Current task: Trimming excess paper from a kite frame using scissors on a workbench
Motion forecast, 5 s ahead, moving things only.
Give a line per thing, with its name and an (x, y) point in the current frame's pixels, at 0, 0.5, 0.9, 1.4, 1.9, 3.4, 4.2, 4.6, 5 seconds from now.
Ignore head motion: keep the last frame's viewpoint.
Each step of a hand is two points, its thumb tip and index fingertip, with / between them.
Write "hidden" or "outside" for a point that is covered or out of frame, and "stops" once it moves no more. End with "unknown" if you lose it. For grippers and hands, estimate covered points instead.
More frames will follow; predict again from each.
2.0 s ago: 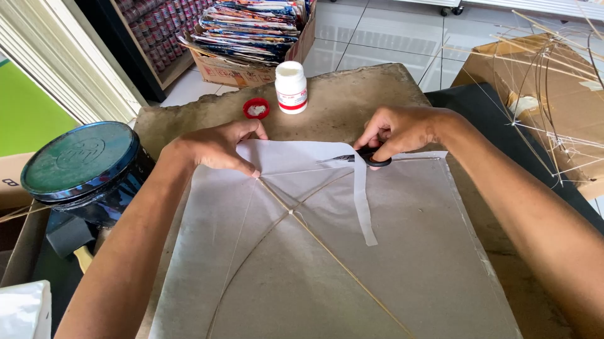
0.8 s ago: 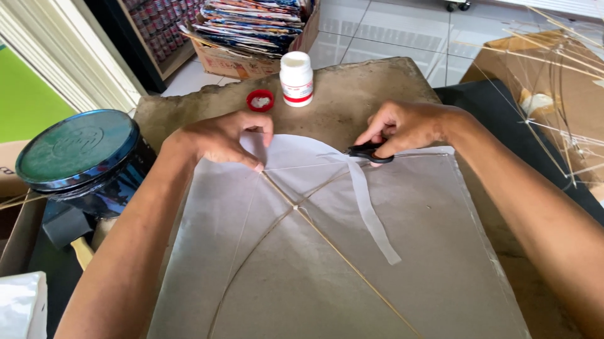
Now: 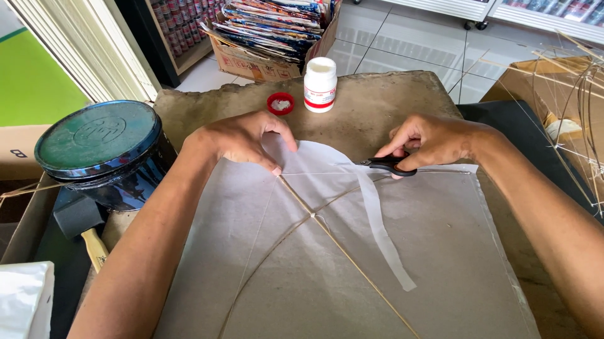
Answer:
black and orange scissors: (385, 164) (380, 163) (377, 162) (375, 161) (377, 160) (333, 139) (341, 134) (394, 89) (438, 75)
right hand: (396, 176)/(376, 159) (392, 171)/(370, 161) (388, 171)/(366, 162) (388, 171)/(365, 159) (385, 178)/(367, 158) (349, 165)/(326, 148) (344, 147)/(324, 129) (409, 83)/(387, 93) (459, 80)/(423, 85)

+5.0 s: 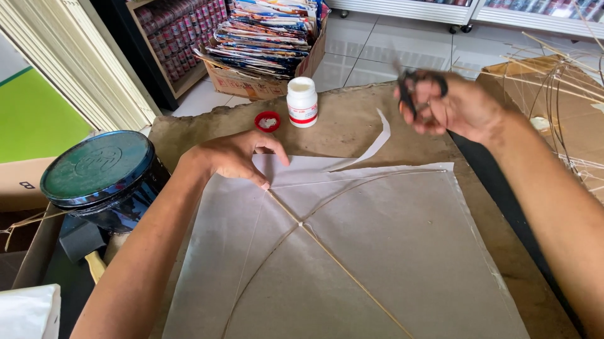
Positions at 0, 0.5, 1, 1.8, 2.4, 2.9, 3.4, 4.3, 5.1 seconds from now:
black and orange scissors: (408, 87) (373, 159) (372, 168) (352, 172) (351, 167) (356, 163) (375, 165) (383, 167) (355, 161)
left hand: (268, 191)/(287, 169) (270, 190)/(283, 165) (270, 191)/(282, 161) (268, 191)/(279, 178) (269, 187)/(278, 178) (269, 189)/(278, 185) (305, 169)/(305, 154) (315, 154)/(322, 150) (311, 148)/(320, 146)
right hand: (425, 90)/(396, 96) (384, 169)/(381, 166) (382, 175)/(374, 173) (364, 184)/(357, 173) (362, 181)/(352, 168) (367, 178)/(356, 164) (385, 174)/(374, 168) (392, 178)/(384, 170) (364, 174)/(349, 161)

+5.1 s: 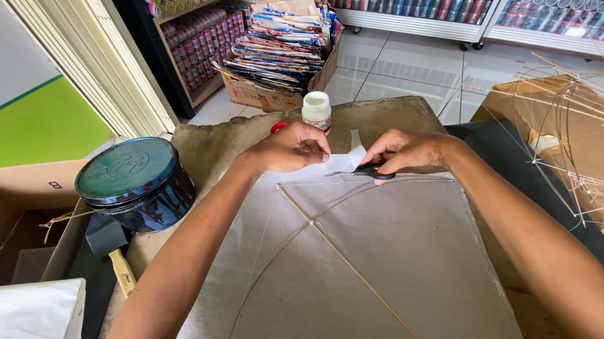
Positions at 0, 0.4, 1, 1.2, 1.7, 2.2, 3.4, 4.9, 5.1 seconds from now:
black and orange scissors: (366, 171) (364, 170) (359, 171) (359, 171) (360, 171) (355, 171) (346, 170) (355, 168) (359, 170)
left hand: (325, 158)/(333, 157) (323, 158)/(330, 156) (325, 160)/(332, 158) (324, 159)/(332, 157) (327, 158)/(334, 156) (329, 159)/(334, 157) (329, 160)/(333, 156) (308, 173)/(324, 153) (320, 165)/(323, 157)
right hand: (375, 184)/(360, 172) (369, 183)/(362, 174) (369, 182)/(359, 172) (370, 181)/(356, 170) (365, 184)/(359, 176) (364, 182)/(369, 174) (357, 180)/(352, 174) (352, 182)/(347, 175) (350, 183)/(352, 177)

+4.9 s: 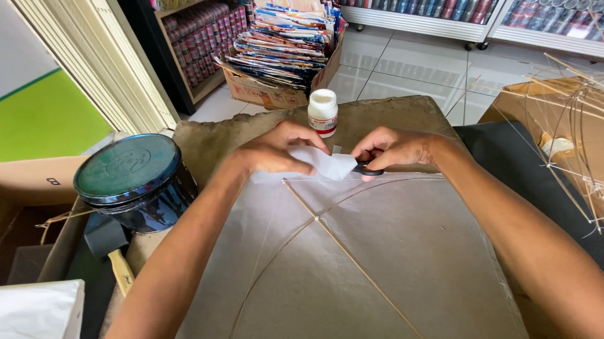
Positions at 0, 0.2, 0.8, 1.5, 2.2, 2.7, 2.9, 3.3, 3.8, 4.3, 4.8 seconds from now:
black and orange scissors: (364, 169) (369, 170) (356, 174) (357, 173) (343, 171) (343, 170) (340, 168) (338, 169) (333, 169) stops
left hand: (316, 172)/(332, 152) (328, 164)/(331, 157) (334, 160)/(334, 154) (334, 163)/(333, 157) (336, 163)/(335, 157) (324, 160)/(322, 154) (308, 156)/(306, 154) (308, 156)/(310, 154) stops
right hand: (360, 182)/(355, 176) (359, 184)/(361, 177) (359, 187)/(351, 174) (355, 177)/(350, 175) (351, 177)/(348, 170) (351, 176)/(347, 169) (350, 176)/(345, 168) (346, 180)/(338, 167) (342, 182)/(334, 170) (337, 183)/(331, 172) (335, 181)/(333, 173)

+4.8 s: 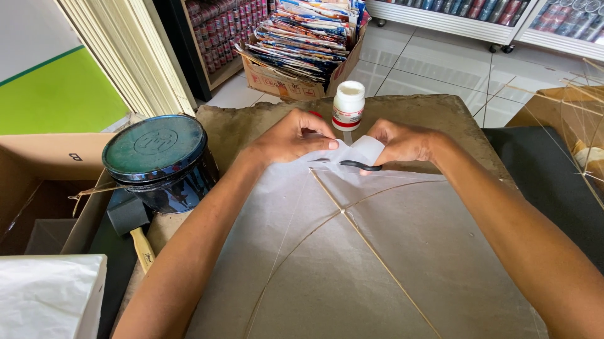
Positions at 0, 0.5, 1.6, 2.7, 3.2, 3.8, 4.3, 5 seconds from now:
black and orange scissors: (355, 165) (355, 166) (354, 167) (344, 166) (349, 166) (417, 158) (431, 166) (454, 166)
left hand: (338, 149)/(339, 149) (339, 150)/(340, 149) (340, 150)/(341, 148) (342, 148)/(343, 147) (341, 149)/(342, 147) (322, 153)/(322, 148) (320, 176)/(319, 173) (339, 182)/(344, 176)
right hand: (359, 176)/(356, 167) (362, 174)/(361, 166) (355, 173)/(353, 167) (355, 174)/(349, 167) (350, 177)/(348, 166) (425, 168)/(409, 163) (435, 179)/(421, 169) (463, 186)/(457, 167)

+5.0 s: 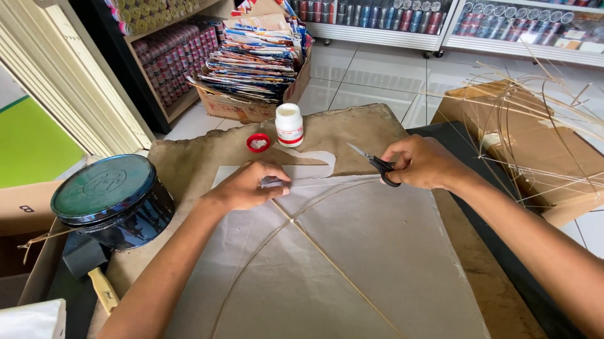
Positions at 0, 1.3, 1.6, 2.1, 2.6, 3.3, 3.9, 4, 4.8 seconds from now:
black and orange scissors: (377, 164) (355, 159) (362, 158) stops
white paper kite with bamboo frame: (326, 256) (321, 260) (320, 258) (319, 261) (320, 266) (326, 272) stops
left hand: (284, 192)/(289, 186) (276, 207)/(283, 198) (277, 206)/(282, 208) (276, 211)/(279, 214) (273, 218)/(277, 223) (269, 235)/(272, 236) stops
right hand: (389, 180)/(385, 164) (367, 160)/(365, 156) (337, 241)/(335, 240) (326, 260)/(329, 267) (333, 266)/(334, 272) (337, 273)/(338, 281) (389, 179)/(367, 165) (396, 177)/(377, 165) (397, 178)/(378, 170)

